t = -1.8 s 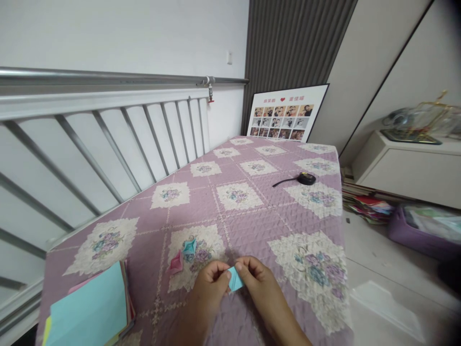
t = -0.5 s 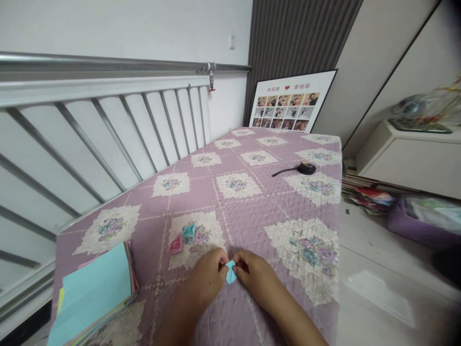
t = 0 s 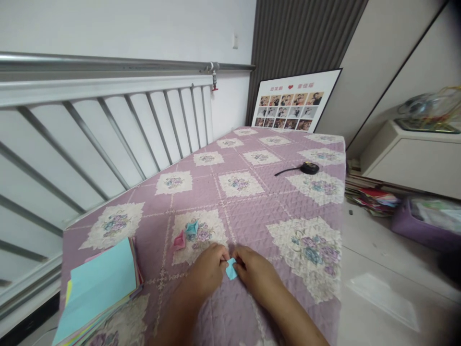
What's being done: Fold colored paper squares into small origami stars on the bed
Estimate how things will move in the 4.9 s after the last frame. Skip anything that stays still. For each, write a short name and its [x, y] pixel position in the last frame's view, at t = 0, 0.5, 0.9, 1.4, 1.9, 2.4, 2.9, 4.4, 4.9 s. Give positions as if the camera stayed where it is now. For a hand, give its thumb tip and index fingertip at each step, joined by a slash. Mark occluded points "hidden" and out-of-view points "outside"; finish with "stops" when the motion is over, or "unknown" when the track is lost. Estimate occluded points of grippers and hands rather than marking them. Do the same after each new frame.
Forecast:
left hand: [223, 263]/[228, 263] [224, 263]/[230, 264] [226, 263]/[230, 267] [225, 266]/[227, 273] [227, 275]/[231, 275] [228, 283]/[236, 273] [228, 283]/[235, 273] [226, 268]/[226, 263] [225, 270]/[226, 265]
right hand: [241, 265]/[235, 264] [240, 265]/[237, 268] [241, 264]/[238, 271] [240, 264]/[237, 274] [241, 271]/[235, 275] [246, 273]/[236, 275] [241, 262]/[242, 252] [241, 265]/[241, 243] [239, 270]/[233, 265]

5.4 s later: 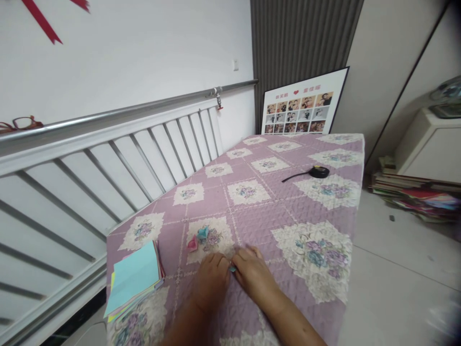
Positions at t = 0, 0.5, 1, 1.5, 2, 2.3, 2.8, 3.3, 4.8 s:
left hand: [225, 268]/[229, 271] [226, 281]/[231, 284] [227, 283]/[232, 284] [226, 274]/[228, 281] [225, 271]/[223, 279] [224, 271]/[223, 276] [224, 272]/[221, 274] [225, 272]/[221, 273] [223, 278]/[226, 279]
right hand: [237, 265]/[233, 268] [239, 278]/[236, 281] [236, 278]/[234, 281] [237, 275]/[239, 277] [235, 268]/[238, 274] [236, 269]/[239, 273] [237, 268]/[240, 272] [234, 271]/[239, 273] [241, 279]/[238, 275]

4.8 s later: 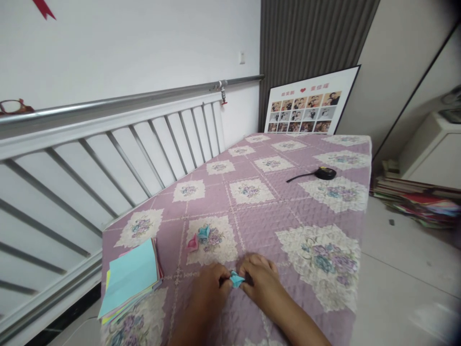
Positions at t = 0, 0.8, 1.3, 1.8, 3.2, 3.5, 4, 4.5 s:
light blue origami star: [236, 280] [236, 258] [236, 253] [236, 245] [240, 256] [240, 255] [247, 244] [220, 223]
left hand: [225, 281]/[229, 282] [229, 257]/[234, 260] [228, 250]/[233, 256] [225, 247]/[227, 250] [233, 259]/[240, 263] [233, 258]/[240, 262] [232, 255]/[236, 256] [234, 258]/[239, 256]
right hand: [244, 283]/[242, 278] [243, 256]/[241, 261] [241, 249]/[241, 257] [246, 240]/[248, 248] [246, 255]/[240, 256] [246, 255]/[240, 254] [252, 244]/[249, 245] [225, 220]/[225, 225]

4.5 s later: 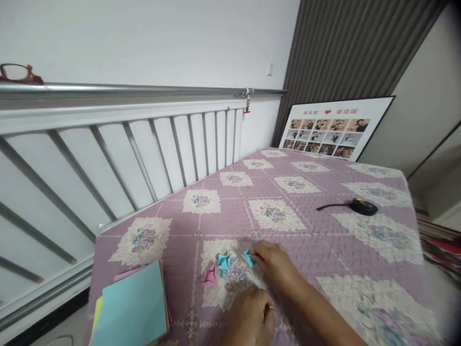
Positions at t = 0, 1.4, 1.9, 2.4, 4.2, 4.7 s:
light blue origami star: [249, 258] hidden [229, 233] stops
pink origami star: [210, 276] [210, 276] [208, 279] [223, 263] hidden [246, 281]
right hand: [255, 254]/[253, 260] [228, 246]/[227, 248] [206, 270]/[210, 270] [223, 254]/[224, 263] unknown

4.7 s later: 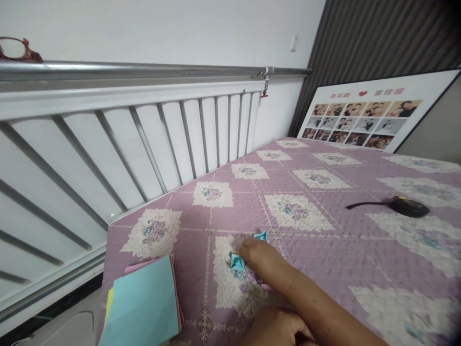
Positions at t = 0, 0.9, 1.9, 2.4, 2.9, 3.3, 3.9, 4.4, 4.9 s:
pink origami star: [265, 285] [262, 269] [249, 254] [249, 254] [249, 254] [249, 254] [250, 254] [250, 252] hidden
left hand: outside outside/[320, 345] outside/[318, 345] [312, 345]/outside [310, 344]/outside [309, 344]/outside [314, 344]/[316, 343] [313, 342]/[317, 342] [309, 340]/[320, 340]
right hand: [245, 257]/[243, 261] [264, 263]/[265, 271] [277, 232]/[269, 227] [267, 235]/[260, 234] [270, 230]/[262, 230] [260, 245]/[258, 245] [256, 246]/[254, 251] [256, 244]/[252, 243] [244, 256]/[237, 255]

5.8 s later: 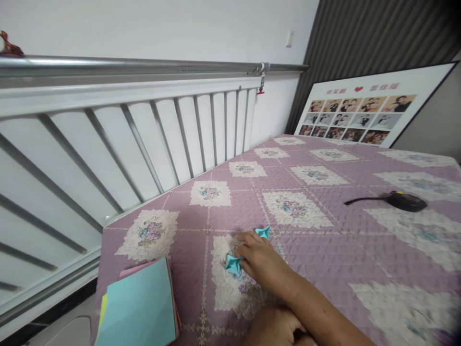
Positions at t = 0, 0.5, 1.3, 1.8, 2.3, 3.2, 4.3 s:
left hand: [311, 342]/[324, 342] [307, 338]/[318, 334] [307, 332]/[319, 328] [307, 331]/[318, 326] [306, 334]/[320, 330] [231, 279]/[224, 255] [231, 281]/[228, 257]
right hand: [244, 260]/[238, 258] [236, 264]/[234, 265] [237, 263]/[232, 266] [236, 263]/[232, 268] [239, 266]/[232, 268] [283, 253]/[278, 253] [256, 259]/[253, 261]

